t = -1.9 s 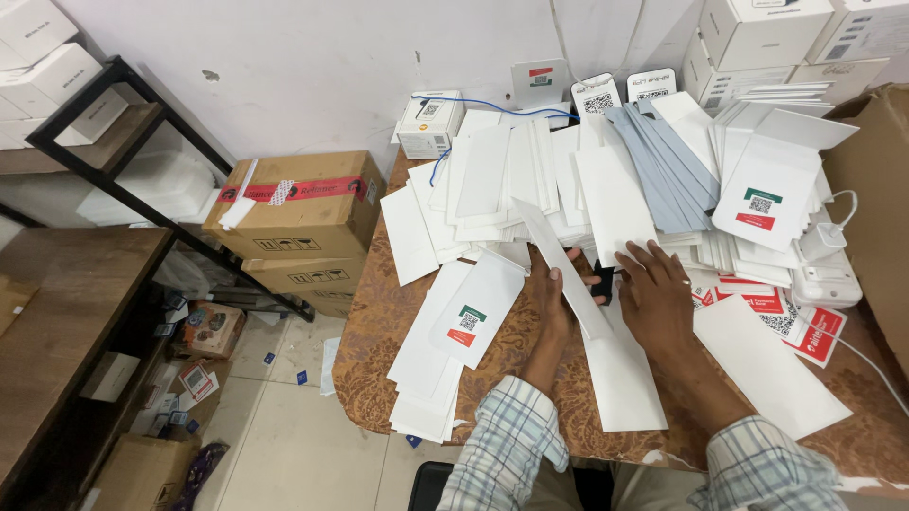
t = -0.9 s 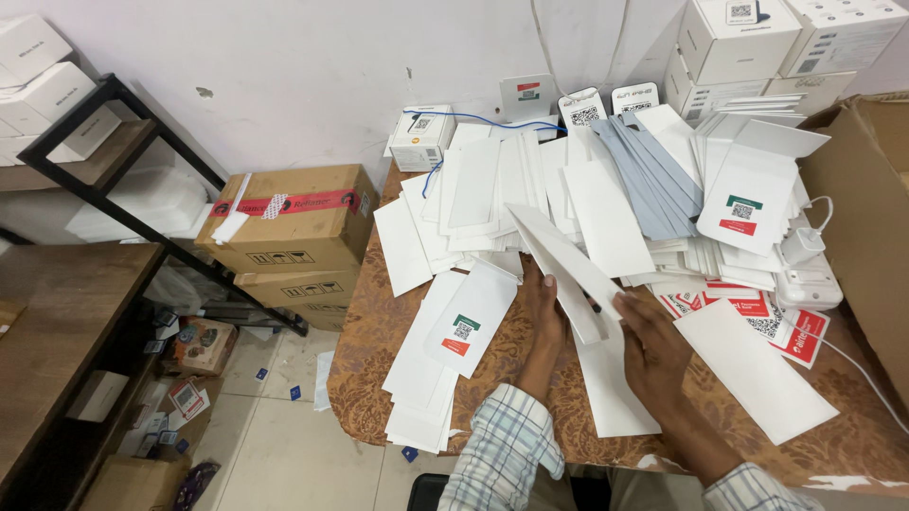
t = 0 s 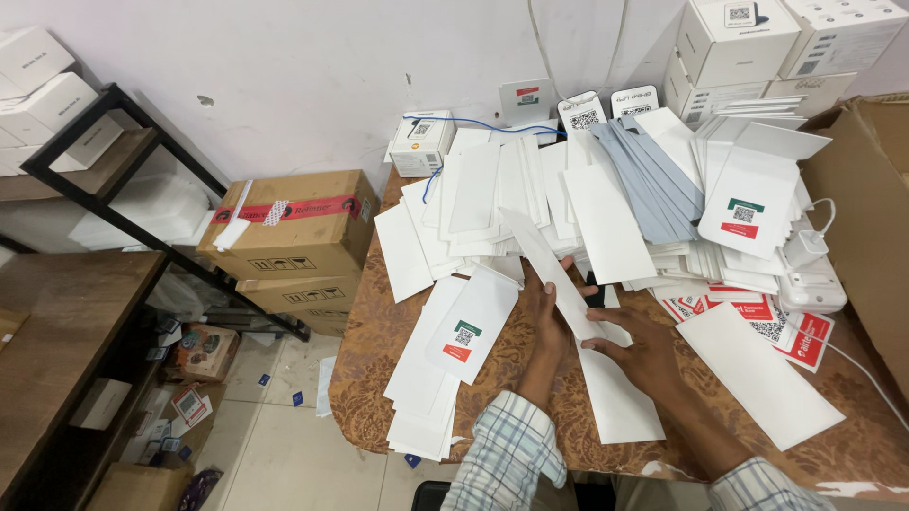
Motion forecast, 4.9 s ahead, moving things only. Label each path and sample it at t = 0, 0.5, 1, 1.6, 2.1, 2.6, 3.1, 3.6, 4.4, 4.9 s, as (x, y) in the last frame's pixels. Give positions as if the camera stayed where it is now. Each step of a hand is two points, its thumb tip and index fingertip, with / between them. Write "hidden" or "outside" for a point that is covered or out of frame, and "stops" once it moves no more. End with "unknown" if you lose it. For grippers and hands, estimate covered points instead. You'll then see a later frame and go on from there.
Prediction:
white envelope: (608, 224) (609, 224) (616, 233) (562, 274) hidden hidden hidden hidden hidden hidden
white envelope: hidden hidden hidden hidden hidden (613, 195) (622, 218) (619, 222) hidden hidden
right hand: (587, 344)/(594, 310) (631, 273)/(633, 286) (640, 281)/(635, 287) (601, 336)/(600, 311) (600, 321)/(589, 301) (603, 267)/(614, 229) (622, 287)/(623, 258) (635, 292)/(629, 265) (590, 337)/(584, 315) (625, 298)/(610, 307)

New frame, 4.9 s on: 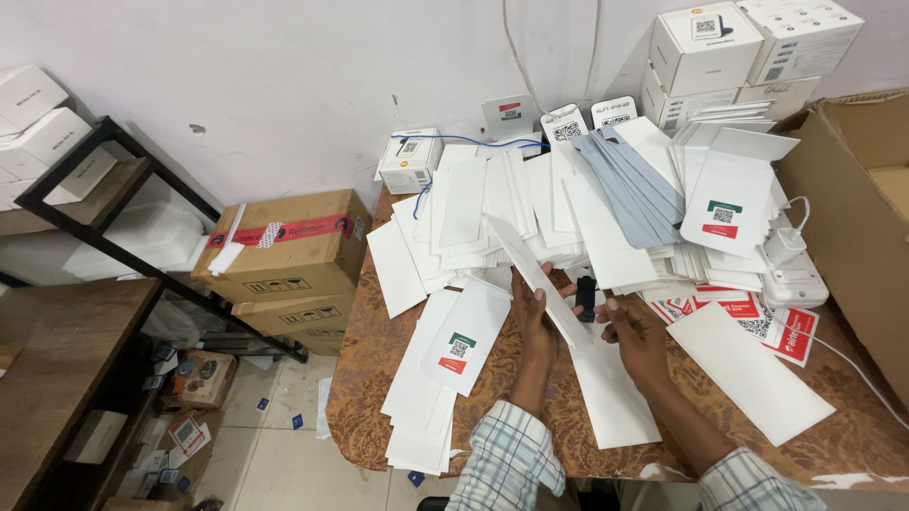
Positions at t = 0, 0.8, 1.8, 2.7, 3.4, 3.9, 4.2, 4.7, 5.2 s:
stack of white envelopes: (540, 281) (541, 282) (542, 263) (547, 233) (543, 233) (542, 240) stops
white envelope: hidden hidden hidden (602, 222) (609, 230) (613, 226) (617, 212) (552, 242) hidden
left hand: (543, 290)/(515, 262) (545, 290)/(516, 262) (555, 270)/(524, 245) (561, 246)/(531, 222) (557, 247)/(524, 222) (556, 252)/(524, 228) (557, 255)/(524, 229) (555, 259)/(526, 230) (545, 256)/(524, 232)
right hand: (613, 305)/(599, 314) (615, 283)/(608, 300) (613, 289)/(612, 302) (596, 297)/(598, 286) (630, 264)/(664, 243) (647, 256)/(662, 249) (657, 251)/(668, 241) (592, 292)/(595, 276) (616, 270)/(636, 252)

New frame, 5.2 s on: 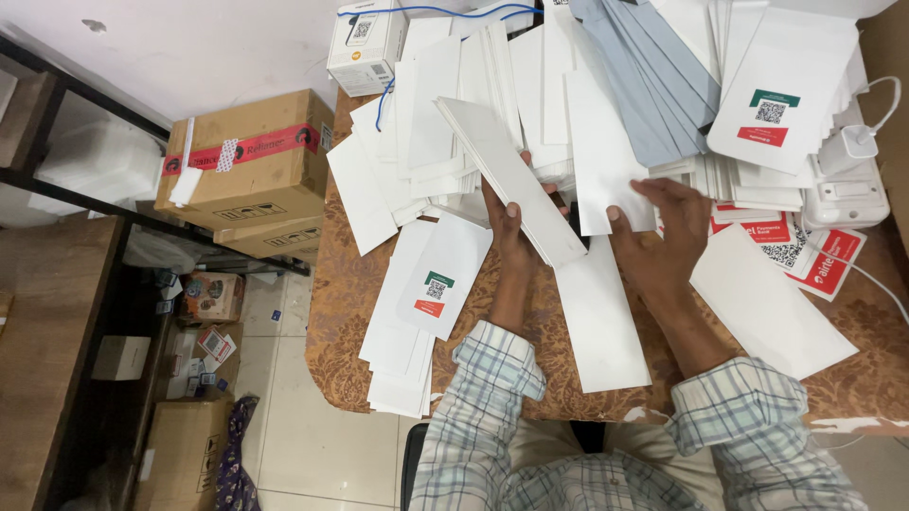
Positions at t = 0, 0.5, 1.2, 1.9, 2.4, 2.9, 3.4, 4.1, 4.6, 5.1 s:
stack of white envelopes: (513, 182) (509, 183) (522, 182) (524, 183) (521, 184) (519, 184) (514, 185) (518, 185) (521, 183) (535, 176)
white envelope: (608, 152) (605, 146) (532, 179) hidden hidden hidden hidden hidden hidden hidden
white envelope: hidden hidden (604, 104) (604, 104) (603, 121) (589, 140) (523, 182) hidden hidden hidden
left hand: (515, 202)/(495, 157) (508, 202)/(498, 160) (536, 205)/(504, 158) (539, 202)/(504, 156) (539, 203)/(502, 157) (537, 199)/(499, 156) (533, 202)/(496, 158) (536, 199)/(499, 157) (546, 197)/(503, 155) (576, 206)/(517, 154)
right hand: (608, 210)/(636, 187) (621, 209)/(650, 178) (568, 256)/(575, 221) (597, 209)/(599, 177) (614, 203)/(613, 174) (656, 205)/(651, 186) (575, 256)/(574, 236) (585, 242)/(578, 222) (571, 260)/(566, 221) (560, 264)/(569, 195)

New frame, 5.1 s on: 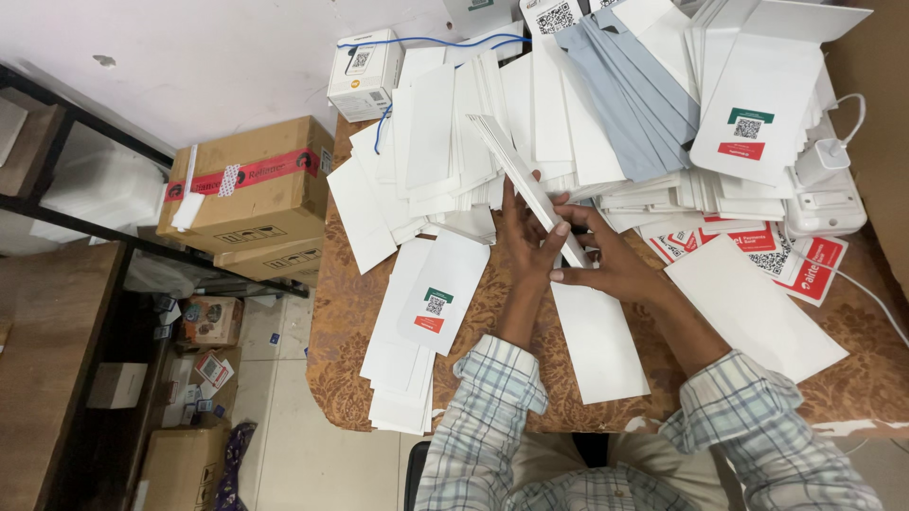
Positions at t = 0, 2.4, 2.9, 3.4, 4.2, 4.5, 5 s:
left hand: (568, 220)/(511, 172) (637, 203)/(613, 161) (621, 217)/(600, 179) (591, 216)/(569, 178) (546, 227)/(525, 196) (563, 239)/(547, 206) (581, 240)/(557, 206)
right hand: (555, 276)/(561, 210) outside unknown

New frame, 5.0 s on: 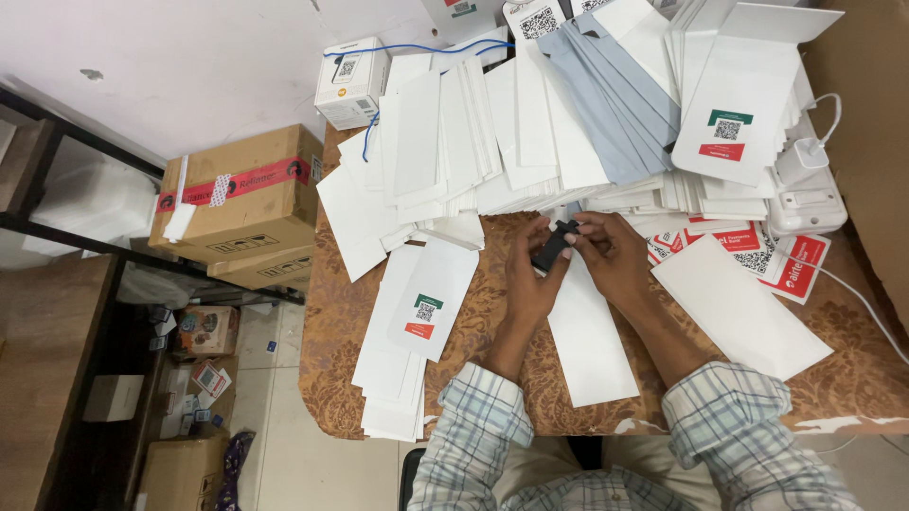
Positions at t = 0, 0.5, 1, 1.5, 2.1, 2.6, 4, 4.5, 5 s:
small black stamp: (554, 246) (551, 241) (548, 243) (548, 244) (570, 261) stops
stack of white envelopes: hidden hidden hidden hidden hidden (544, 155) (502, 216) (498, 218) (493, 220)
white envelope: hidden hidden hidden hidden hidden hidden (565, 164) (557, 164) (504, 223)
left hand: (566, 251)/(542, 218) (570, 250)/(556, 229) (572, 251)/(543, 217) (574, 254)/(541, 214) (591, 272)/(568, 231) (536, 227)/(516, 200) (509, 230)/(482, 192) (507, 231)/(484, 192) (489, 233)/(477, 192)
right hand: (570, 240)/(577, 217) (583, 227)/(581, 217) (580, 229)/(576, 226) (577, 231)/(580, 230) (577, 203)/(571, 170) (591, 224)/(576, 193) (597, 231)/(582, 211) (592, 239)/(576, 214) (536, 288)/(525, 260)

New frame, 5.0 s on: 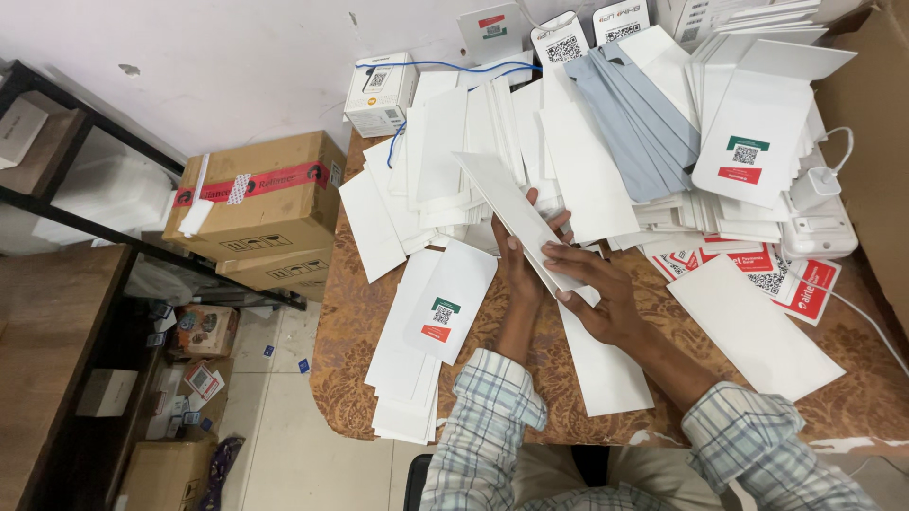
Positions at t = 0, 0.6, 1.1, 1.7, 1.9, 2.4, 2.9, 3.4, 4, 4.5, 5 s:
white envelope: (589, 173) (587, 174) (565, 172) (532, 229) hidden hidden hidden hidden hidden hidden hidden
white envelope: hidden hidden hidden (594, 156) (594, 156) (582, 158) (524, 203) (529, 238) hidden hidden hidden
right hand: (557, 291)/(548, 264) (585, 248)/(588, 216) (608, 245)/(595, 215) (562, 312)/(553, 261) (567, 274)/(561, 241) (594, 218)/(585, 195) (592, 256)/(578, 238) (557, 288)/(555, 268) (558, 297)/(567, 248) (553, 297)/(548, 263) (572, 218)/(577, 188)

